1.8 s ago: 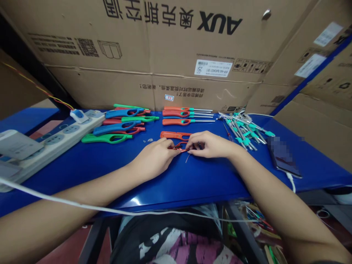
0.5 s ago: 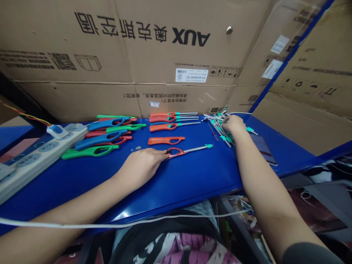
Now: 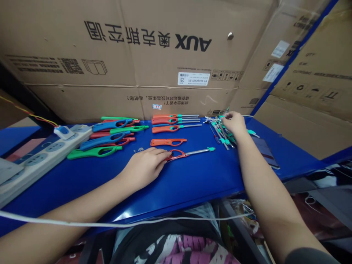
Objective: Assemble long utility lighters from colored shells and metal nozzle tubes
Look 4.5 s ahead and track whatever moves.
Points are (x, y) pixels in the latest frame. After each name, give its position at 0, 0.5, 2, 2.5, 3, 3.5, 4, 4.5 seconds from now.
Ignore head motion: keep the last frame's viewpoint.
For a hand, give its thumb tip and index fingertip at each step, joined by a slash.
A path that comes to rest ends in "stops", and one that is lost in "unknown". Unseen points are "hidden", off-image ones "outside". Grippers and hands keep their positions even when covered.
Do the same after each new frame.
teal plastic trigger: (222, 117) (184, 130) (192, 139) (194, 139) (175, 153) (174, 155) stops
right hand: (222, 119)/(221, 119) (186, 133)/(181, 131) (191, 136)/(193, 140) (194, 144)/(199, 143) (181, 155)/(181, 156) (181, 154)/(181, 157) (178, 155)/(178, 157) (178, 155)/(179, 159)

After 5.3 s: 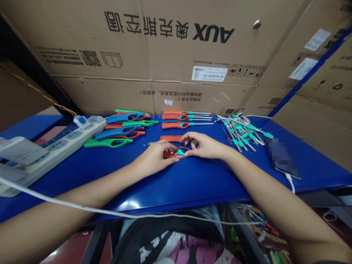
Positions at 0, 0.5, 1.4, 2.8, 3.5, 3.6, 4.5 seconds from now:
small white and metal lighter part: hidden hidden hidden hidden (180, 139) (179, 141) (173, 137)
left hand: (179, 159)/(178, 151) (176, 151)/(175, 154) (176, 152)/(176, 154) (173, 157)/(177, 153) (184, 151)/(185, 143) (182, 148)/(184, 144) (173, 138)/(172, 142)

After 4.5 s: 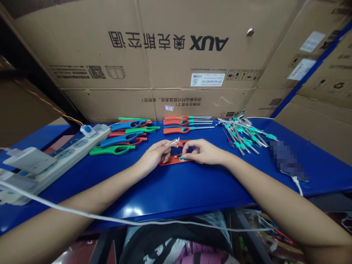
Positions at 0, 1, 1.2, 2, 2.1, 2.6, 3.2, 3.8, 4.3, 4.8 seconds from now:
small white and metal lighter part: (174, 142) (178, 148) (178, 149) stops
left hand: (175, 144)/(174, 147) (179, 146)/(174, 152) (180, 147)/(176, 151) (179, 147)/(176, 151) (179, 147)/(176, 151) (179, 147)/(175, 152) (180, 148)/(176, 153) (179, 148)/(177, 154) (179, 148)/(178, 152) (179, 154)/(179, 153)
right hand: (182, 158)/(184, 157) (184, 148)/(185, 152) (183, 148)/(185, 151) (184, 148)/(186, 149) (184, 148)/(186, 149) (184, 148)/(186, 150) (184, 148)/(186, 149) (183, 148)/(185, 150) (182, 149)/(185, 151) (184, 145)/(189, 148)

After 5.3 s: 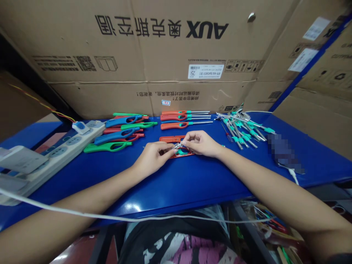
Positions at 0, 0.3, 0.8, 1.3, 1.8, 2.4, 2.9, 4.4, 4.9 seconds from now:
left hand: (177, 150)/(178, 151) (177, 151)/(178, 152) (178, 150)/(178, 152) (178, 150)/(179, 150) (176, 147)/(175, 146) (174, 154)/(172, 151) (172, 152)/(173, 151) (174, 153)/(175, 149) (178, 161)/(187, 152)
right hand: (180, 143)/(186, 145) (180, 144)/(185, 146) (179, 143)/(186, 144) (180, 141)/(186, 143) (178, 135)/(187, 141) (185, 128)/(190, 137) (183, 135)/(188, 138) (192, 151)/(187, 150) (194, 152)/(186, 150)

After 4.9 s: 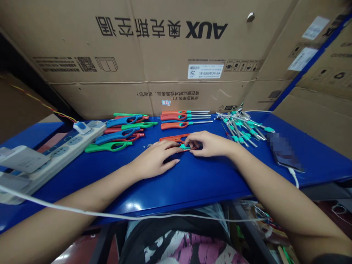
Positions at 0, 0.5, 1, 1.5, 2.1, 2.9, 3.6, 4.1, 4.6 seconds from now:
orange lighter shell cover half: (175, 138) (175, 138) (175, 138) (175, 138) (175, 138) (179, 137) (180, 144) (179, 147) (178, 148)
left hand: (178, 161)/(187, 152) (178, 160)/(186, 152) (174, 155)/(184, 153) (174, 155)/(184, 153) (174, 155)/(184, 153) (173, 149)/(180, 146) (171, 149)/(175, 145) (172, 153)/(173, 148) (172, 153)/(171, 151)
right hand: (194, 151)/(186, 149) (194, 149)/(187, 148) (198, 148)/(193, 150) (197, 147)/(191, 149) (197, 147)/(192, 149) (191, 139)/(192, 138) (188, 147)/(182, 140) (187, 152)/(181, 143) (185, 153)/(181, 145)

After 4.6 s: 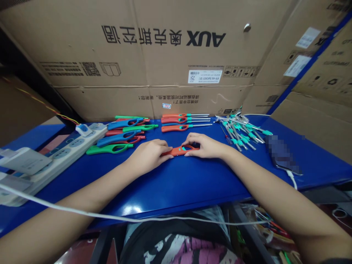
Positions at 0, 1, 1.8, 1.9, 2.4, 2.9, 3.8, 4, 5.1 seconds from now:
orange lighter shell with metal nozzle tube: (183, 151) (183, 146) (182, 138) (181, 136) (179, 141) (178, 149) (176, 143) (176, 144) (181, 150)
orange lighter shell cover half: (179, 150) (180, 146) (178, 137) (177, 135) (175, 141) (176, 148) (174, 143) (173, 144) (177, 151)
left hand: (172, 155)/(172, 153) (173, 153)/(171, 151) (164, 141)/(165, 138) (166, 140)/(166, 137) (172, 151)/(171, 144) (177, 154)/(172, 152) (171, 149)/(170, 145) (171, 149)/(170, 145) (177, 156)/(180, 144)
right hand: (185, 156)/(181, 147) (186, 148)/(187, 147) (191, 139)/(192, 138) (191, 138)/(192, 138) (187, 142)/(186, 140) (181, 150)/(181, 149) (186, 145)/(184, 143) (186, 145)/(184, 143) (190, 151)/(192, 150)

